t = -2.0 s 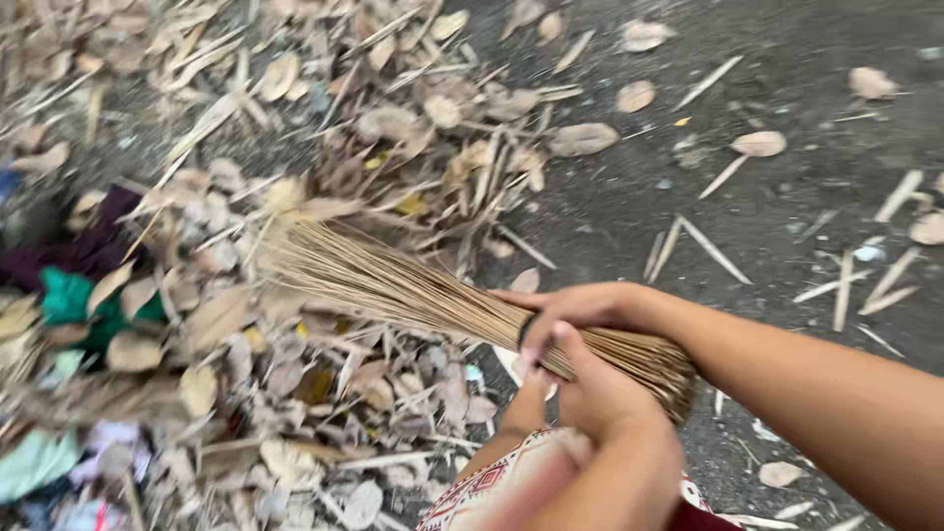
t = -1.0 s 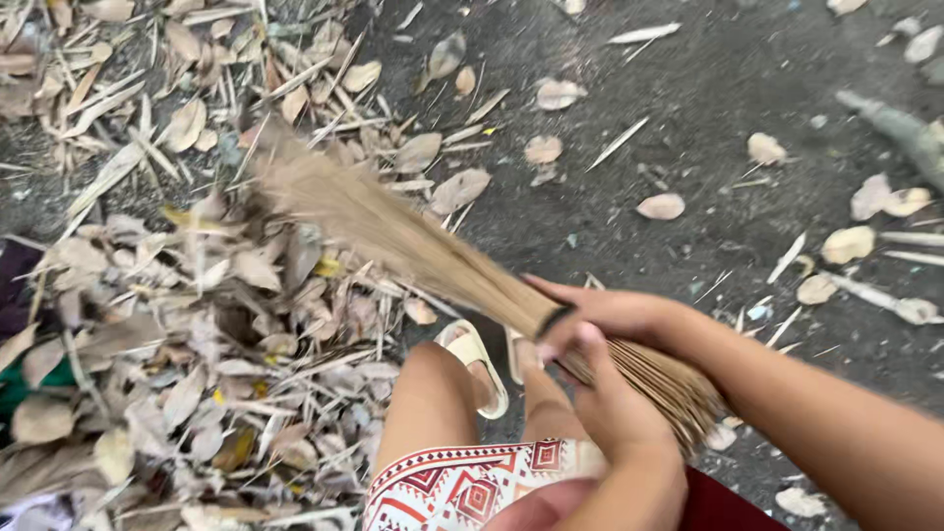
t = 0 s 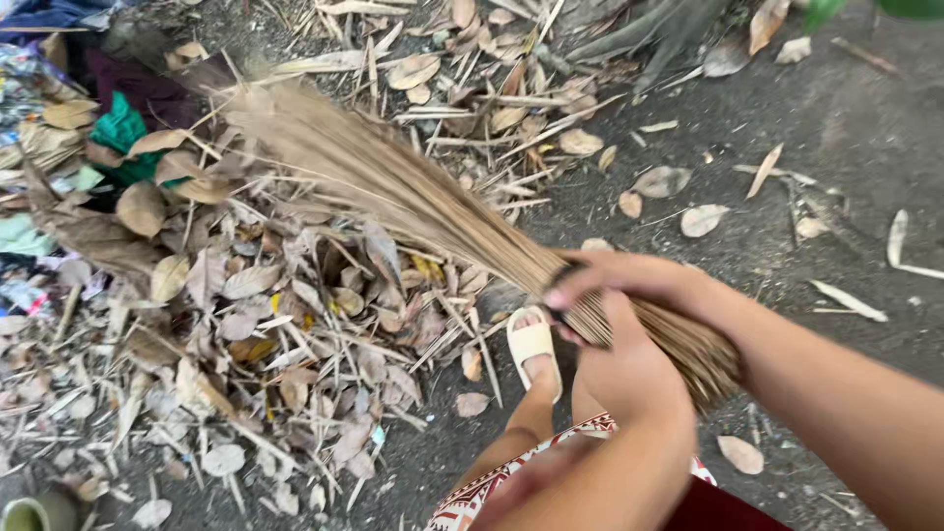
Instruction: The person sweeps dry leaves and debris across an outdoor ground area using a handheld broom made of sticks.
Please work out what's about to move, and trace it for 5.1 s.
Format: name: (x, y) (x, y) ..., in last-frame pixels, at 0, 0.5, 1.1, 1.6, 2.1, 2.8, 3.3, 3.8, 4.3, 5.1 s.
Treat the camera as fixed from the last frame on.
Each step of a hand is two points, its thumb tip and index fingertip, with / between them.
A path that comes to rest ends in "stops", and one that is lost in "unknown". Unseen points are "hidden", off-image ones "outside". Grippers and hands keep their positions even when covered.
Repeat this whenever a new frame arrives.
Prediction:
stick broom with black band: (479, 239) (716, 240) (721, 94) (492, 169) (582, 216) (340, 302) (441, 308) (335, 315) (373, 215) (427, 207)
left hand: (609, 286)/(600, 297) (733, 245)/(713, 278) (863, 77)/(842, 120) (555, 122)/(561, 179) (625, 208)/(610, 258) (433, 315)/(477, 291) (424, 268)/(461, 223) (463, 288)/(445, 321) (397, 182)/(425, 173) (454, 174)/(477, 160)
right hand: (569, 306)/(543, 285) (699, 242)/(690, 264) (769, 127)/(745, 143) (535, 142)/(523, 168) (600, 230)/(588, 235) (416, 331)/(374, 296) (434, 281)/(451, 295) (449, 330)/(444, 333) (397, 235)/(403, 235) (445, 228)/(462, 232)

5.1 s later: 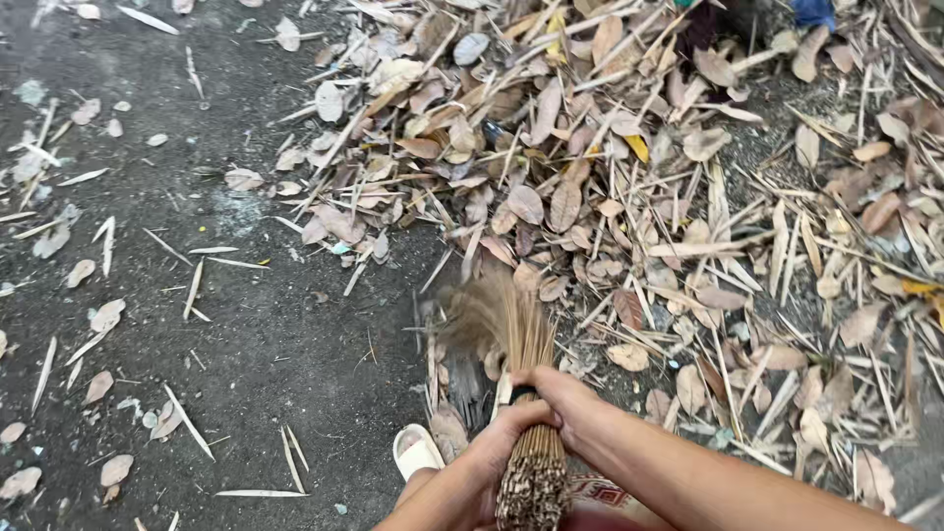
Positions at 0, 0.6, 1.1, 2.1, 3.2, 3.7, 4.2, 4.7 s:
stick broom with black band: (527, 369) (412, 405) (570, 282) (505, 236) (338, 182) (179, 259) (328, 105) (138, 220)
left hand: (551, 417)/(565, 441) (482, 460)/(483, 444) (557, 359)/(566, 383) (495, 292)/(510, 320) (291, 268)/(312, 279) (211, 261)/(237, 273) (276, 171)/(292, 193) (165, 233)/(191, 245)
right hand: (508, 379)/(504, 391) (420, 443)/(426, 443) (545, 311)/(550, 329) (489, 257)/(502, 272) (307, 229)/(317, 241) (204, 274)/(212, 282) (315, 146)/(319, 162) (159, 253)/(171, 268)

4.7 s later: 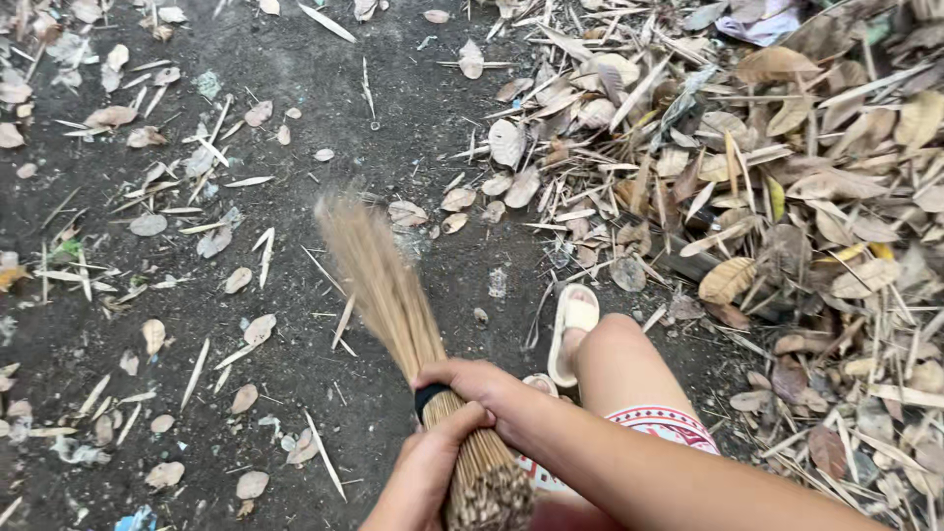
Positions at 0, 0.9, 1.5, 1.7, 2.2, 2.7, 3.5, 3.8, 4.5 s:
stick broom with black band: (417, 354) (469, 184) (691, 83) (691, 33) (415, 92) outside outside outside outside
left hand: (482, 412)/(488, 413) (419, 318)/(425, 328) (694, 114)/(688, 144) (630, 95)/(625, 124) (465, 132)/(481, 145) outside/(597, 5) outside outside outside
right hand: (421, 382)/(422, 393) (410, 235)/(417, 245) (664, 107)/(653, 119) (634, 71)/(629, 79) (431, 83)/(428, 98) outside outside outside outside

